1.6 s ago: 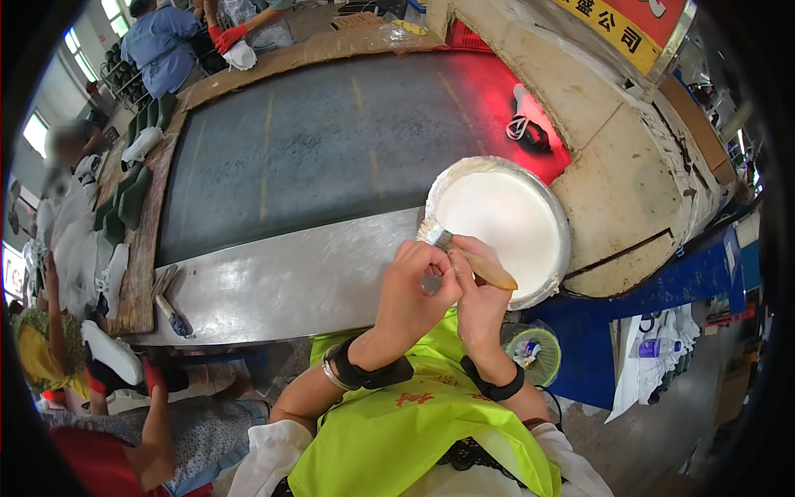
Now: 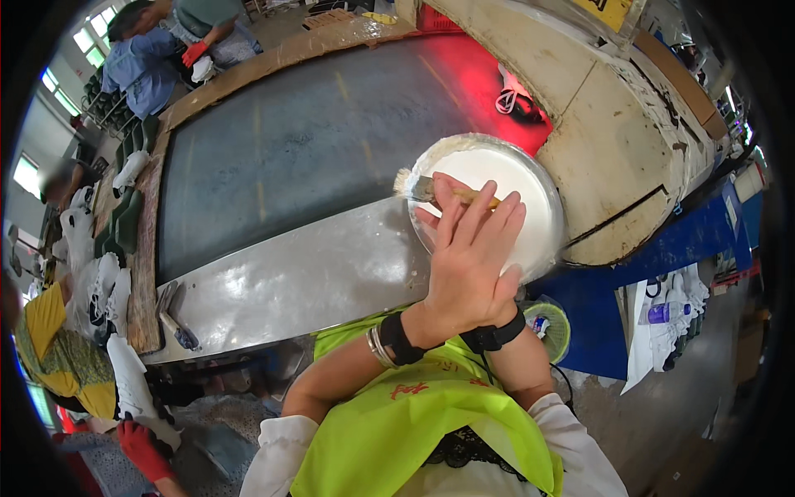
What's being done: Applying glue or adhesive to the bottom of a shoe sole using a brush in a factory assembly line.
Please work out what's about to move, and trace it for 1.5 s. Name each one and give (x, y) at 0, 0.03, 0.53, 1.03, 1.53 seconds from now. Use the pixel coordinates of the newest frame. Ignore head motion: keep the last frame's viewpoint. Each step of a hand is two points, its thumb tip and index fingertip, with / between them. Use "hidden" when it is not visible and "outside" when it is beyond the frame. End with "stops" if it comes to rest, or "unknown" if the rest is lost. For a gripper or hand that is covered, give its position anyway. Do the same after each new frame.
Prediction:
wooden-handled glue brush: (447, 193) (446, 194) (453, 194) (457, 197) (465, 200)
left hand: (516, 264)/(518, 212) (518, 267)/(518, 213) (462, 308)/(481, 283) (448, 282)/(465, 268) (456, 287)/(464, 278)
right hand: (472, 192)/(451, 177) (468, 187)/(448, 174) (451, 179)/(440, 177) (446, 184)/(440, 180) (451, 188)/(447, 183)

